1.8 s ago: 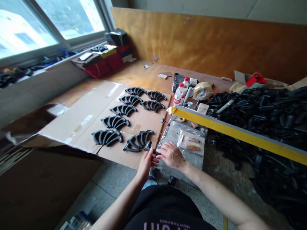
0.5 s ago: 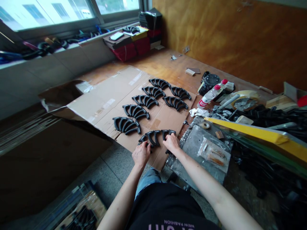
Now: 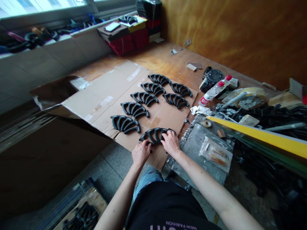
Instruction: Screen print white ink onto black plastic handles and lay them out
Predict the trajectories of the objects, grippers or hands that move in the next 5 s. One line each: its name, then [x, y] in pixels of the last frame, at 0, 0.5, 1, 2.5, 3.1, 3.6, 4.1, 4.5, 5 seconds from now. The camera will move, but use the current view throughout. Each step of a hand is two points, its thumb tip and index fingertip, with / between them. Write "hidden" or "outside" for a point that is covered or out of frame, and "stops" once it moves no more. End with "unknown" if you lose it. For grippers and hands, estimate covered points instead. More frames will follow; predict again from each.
nested bunch of black handles: [156, 135] [155, 131] [154, 128] [155, 126] [168, 102] [216, 131] stops
black plastic handle: [150, 150] [150, 151] [150, 151] [150, 150] [167, 139] stops
black plastic handle: hidden hidden hidden hidden hidden hidden hidden [259, 180] [219, 153]
left hand: [150, 144]/[148, 141] [150, 144]/[148, 141] [149, 143]/[148, 141] [148, 142]/[148, 140] [161, 125]/[160, 123] unknown
right hand: [162, 142]/[162, 137] [152, 146]/[154, 140] [153, 145]/[154, 137] [152, 145]/[154, 139] [163, 116]/[165, 114] [174, 128]/[174, 124] [260, 172]/[259, 166] [253, 178]/[252, 172] [217, 157]/[215, 151]

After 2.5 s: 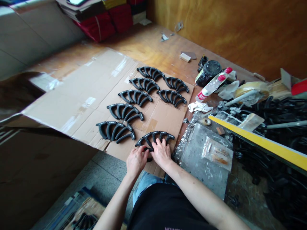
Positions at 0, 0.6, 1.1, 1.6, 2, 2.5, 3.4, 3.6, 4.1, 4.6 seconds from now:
screen printing frame with yellow edge: [259, 142] [259, 142] [259, 142] [259, 142] [259, 142] [259, 142] [204, 163] [202, 162] [202, 161] [202, 164]
small wooden squeegee: [251, 123] [251, 123] [251, 123] [251, 123] [251, 123] [251, 123] [248, 143] [246, 147] [262, 179] [288, 160]
nested bunch of black handles: [154, 138] [169, 106] [246, 153] stops
black plastic handle: [149, 158] [173, 149] stops
black plastic handle: hidden hidden hidden hidden [270, 180] [231, 159] hidden hidden hidden hidden
left hand: [147, 151]/[145, 148] [160, 131]/[158, 127] unknown
right hand: [151, 153]/[152, 146] [159, 117]/[162, 115] [175, 132]/[174, 128] [260, 168]/[258, 161] [252, 173]/[251, 167] [222, 159]/[218, 152] [239, 144]/[239, 137] [236, 144]/[235, 141] [235, 164]/[233, 165] [239, 144]/[245, 134]

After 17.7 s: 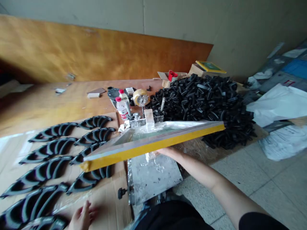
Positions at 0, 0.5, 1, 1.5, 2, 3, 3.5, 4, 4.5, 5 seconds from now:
screen printing frame with yellow edge: [156, 139] [156, 139] [156, 139] [156, 139] [156, 139] [157, 163] [158, 163] [158, 135] [149, 133] [149, 133]
small wooden squeegee: [149, 116] [149, 116] [149, 116] [149, 116] [149, 116] [158, 153] [159, 152] [162, 125] stops
black plastic handle: hidden hidden [192, 133] [157, 149] [156, 150] hidden hidden [159, 150] [136, 174] [109, 204]
left hand: [91, 199]/[91, 204] [120, 183]/[115, 186] [117, 189]/[112, 191] [121, 176]/[119, 177] [110, 152]/[112, 149] [134, 170]/[131, 164] [136, 170]/[129, 163] [117, 143]/[120, 135] [137, 172]/[140, 175] [114, 201]/[106, 213]
right hand: [147, 144]/[145, 142] [178, 127]/[175, 126] [188, 136]/[185, 131] [154, 153]/[149, 154] [151, 157]/[146, 149] [159, 149]/[157, 151] [154, 149]/[152, 147] [169, 127]/[169, 126] [159, 163]/[156, 163] [179, 140]/[181, 139]

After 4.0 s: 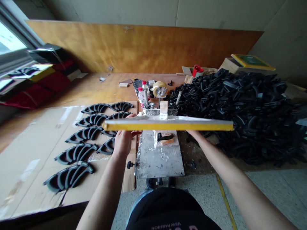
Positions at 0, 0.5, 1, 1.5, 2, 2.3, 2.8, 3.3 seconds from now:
screen printing frame with yellow edge: [167, 124] [160, 122] [160, 122] [164, 119] [164, 150] stops
small wooden squeegee: [164, 108] [164, 108] [164, 108] [164, 108] [164, 108] [164, 121] [162, 134] [163, 115]
black plastic handle: [165, 137] [143, 152] [120, 168] stops
black plastic handle: [194, 140] [194, 140] [192, 135] [162, 136] hidden hidden hidden hidden
left hand: [130, 120]/[134, 116] [144, 152]/[146, 156] [124, 168]/[117, 174] [125, 116]/[133, 119] [134, 144]/[139, 142] [142, 150]/[140, 144] [142, 149]/[141, 145] [135, 141]/[138, 139]
right hand: [181, 122]/[181, 121] [164, 150]/[161, 150] [190, 136]/[192, 136] [162, 142]/[160, 138] [184, 122]/[184, 120] [163, 123]/[162, 119] [163, 137]/[163, 139] [171, 110]/[170, 103]

